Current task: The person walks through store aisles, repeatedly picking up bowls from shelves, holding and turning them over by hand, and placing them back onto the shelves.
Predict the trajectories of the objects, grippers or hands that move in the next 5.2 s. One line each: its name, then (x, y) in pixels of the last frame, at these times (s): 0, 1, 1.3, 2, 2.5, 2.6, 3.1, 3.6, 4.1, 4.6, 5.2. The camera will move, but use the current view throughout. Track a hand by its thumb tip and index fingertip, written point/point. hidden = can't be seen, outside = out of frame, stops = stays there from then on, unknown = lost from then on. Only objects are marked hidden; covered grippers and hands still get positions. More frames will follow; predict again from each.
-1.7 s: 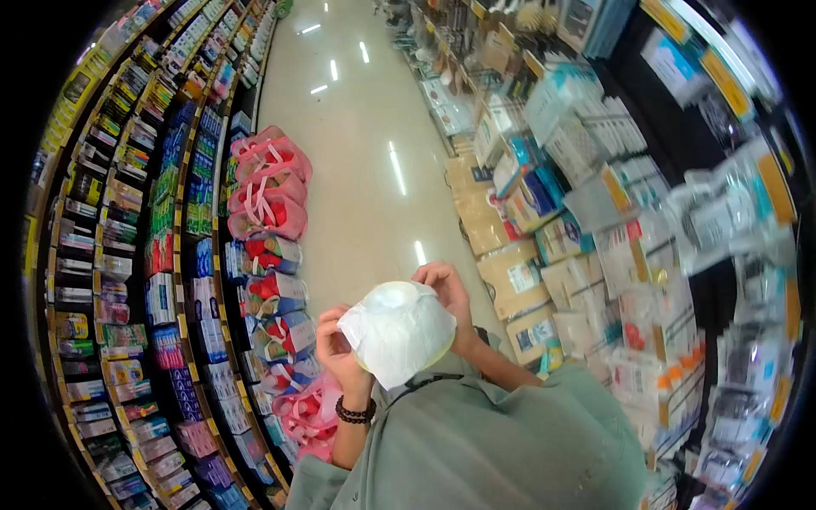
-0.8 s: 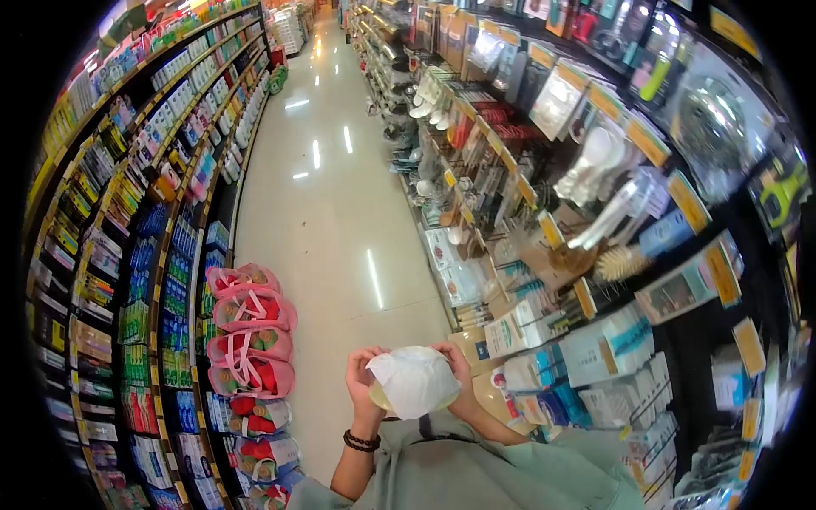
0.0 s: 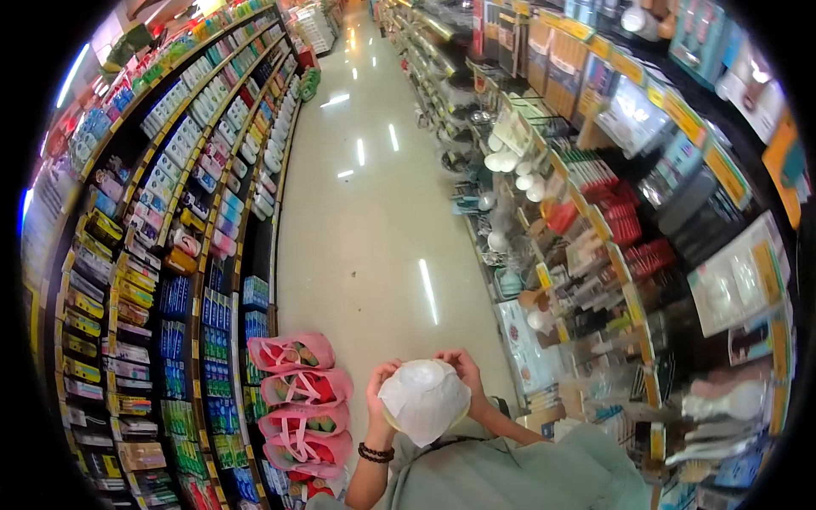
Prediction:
olive green bowl with white paper: (423, 399) (354, 136) (346, 114) (342, 66) (359, 49) (364, 44) (394, 35) (412, 24) (418, 21) (423, 26) (425, 25)
left hand: (395, 373)/(395, 370) (342, 129)/(333, 134) (338, 108)/(329, 112) (337, 62)/(331, 63) (357, 45)/(353, 45) (361, 41)/(358, 40) (386, 35)/(387, 34) (406, 23)/(404, 24) (417, 19)/(415, 21) (413, 25)/(414, 26) (393, 51)/(393, 53)
right hand: (434, 375)/(441, 360) (360, 135)/(368, 127) (353, 110)/(358, 107) (350, 65)/(351, 64) (364, 51)/(370, 49) (369, 46)/(376, 44) (395, 37)/(402, 38) (411, 26)/(414, 28) (418, 22)/(418, 23) (424, 24)/(425, 26) (392, 48)/(390, 51)

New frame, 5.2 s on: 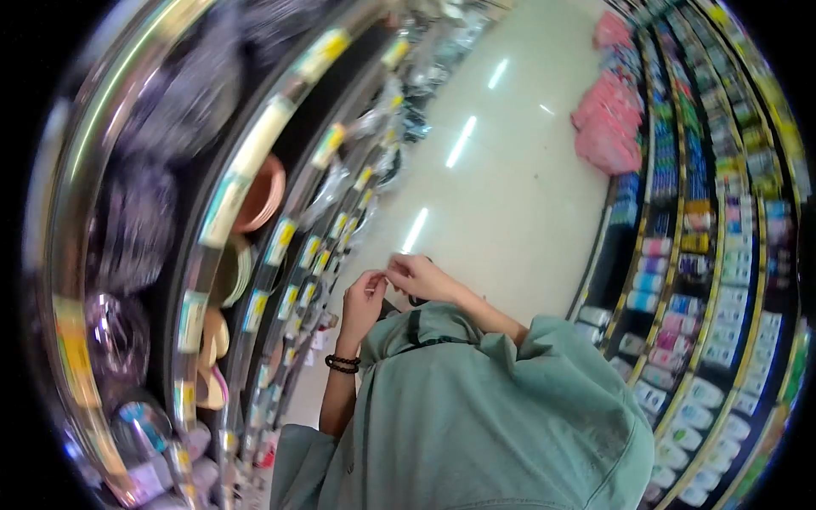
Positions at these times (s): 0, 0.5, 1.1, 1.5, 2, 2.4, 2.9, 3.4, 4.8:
left hand: (384, 281)/(385, 276) (511, 210)/(514, 207) (568, 93)/(570, 95) (598, 52)/(598, 54) (617, 44)/(617, 47) (609, 24)/(609, 27) outside outside outside
right hand: (387, 273)/(394, 277) (525, 201)/(519, 195) (601, 120)/(596, 118) (613, 89)/(608, 89) (635, 60)/(631, 60) (626, 42)/(624, 43) (621, 8)/(618, 7) outside outside

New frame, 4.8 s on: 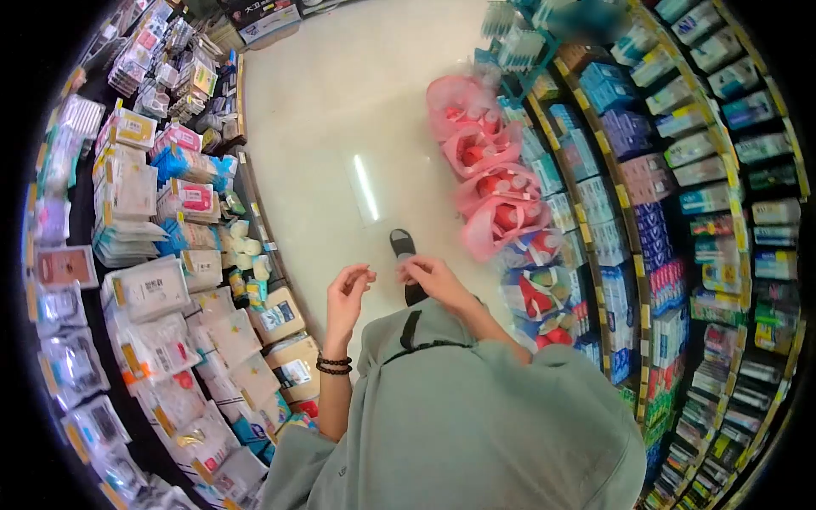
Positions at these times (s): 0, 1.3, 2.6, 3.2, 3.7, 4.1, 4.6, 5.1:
left hand: (364, 275)/(367, 267) outside outside outside outside stops
right hand: (408, 265)/(397, 269) outside outside outside outside outside stops

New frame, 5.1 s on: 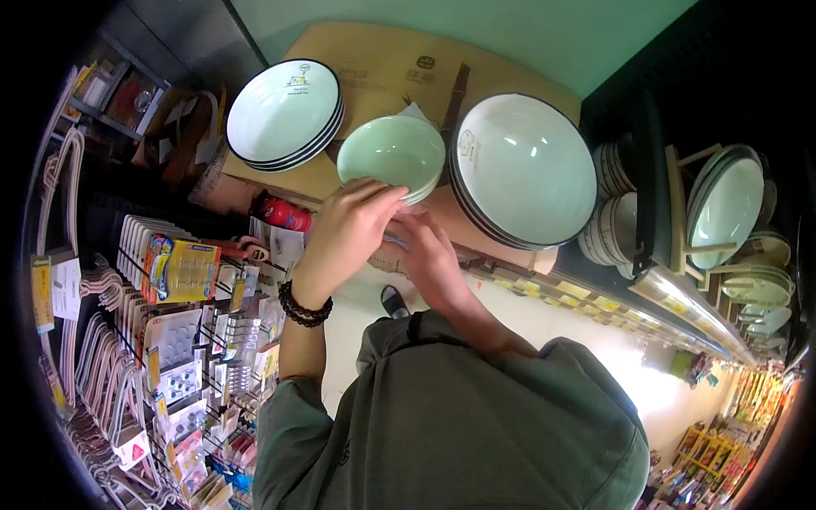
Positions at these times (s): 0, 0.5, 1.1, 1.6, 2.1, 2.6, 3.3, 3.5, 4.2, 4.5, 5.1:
mint green bowl with white paper: (391, 156) (386, 144) (366, 283) (354, 412) (330, 496) outside outside outside outside outside outside
left hand: (391, 207)/(402, 190) (380, 187)/(385, 173) (405, 338)/(401, 320) (344, 434)/(324, 441) (326, 507)/outside outside outside outside outside outside outside
right hand: (415, 219)/(398, 207) (421, 239)/(399, 221) (403, 316)/(385, 297) (341, 395)/(317, 373) (307, 493)/(296, 487) outside outside outside outside outside outside

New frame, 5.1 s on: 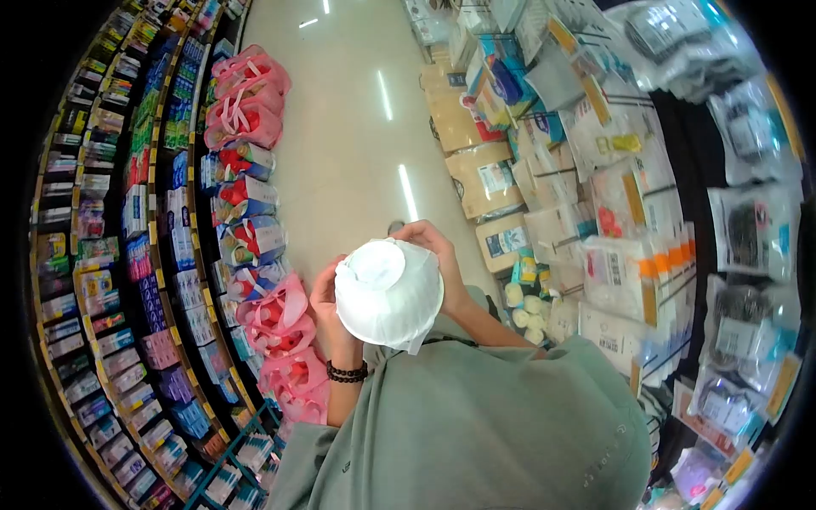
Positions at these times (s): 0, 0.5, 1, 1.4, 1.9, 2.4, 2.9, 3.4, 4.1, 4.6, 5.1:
mint green bowl with white paper: (389, 292) (333, 63) outside outside outside outside outside outside outside outside outside
left hand: (354, 277)/(343, 259) (305, 52)/(299, 48) outside outside outside outside outside outside outside unknown
right hand: (408, 241)/(398, 238) (348, 33)/(346, 32) outside outside outside outside outside outside outside outside outside

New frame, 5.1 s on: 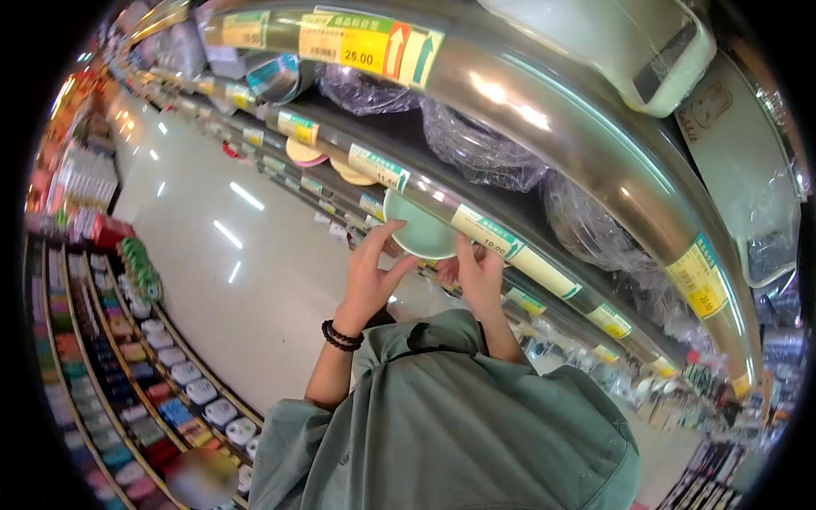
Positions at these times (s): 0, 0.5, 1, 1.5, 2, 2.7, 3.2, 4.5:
mint green bowl with white paper: (425, 223) (415, 209) (423, 210) (423, 210) hidden hidden hidden hidden
left hand: (417, 256)/(401, 223) (407, 208)/(396, 196) (400, 222)/(398, 199) (454, 333)/(457, 322) (502, 462)/(504, 456) (598, 492)/(596, 489) (645, 506)/(647, 506) outside
right hand: (459, 235)/(447, 240) (445, 213)/(434, 222) (430, 269)/(455, 250) (471, 443)/(480, 429) (533, 487)/(537, 480) (607, 502)/(607, 497) outside outside

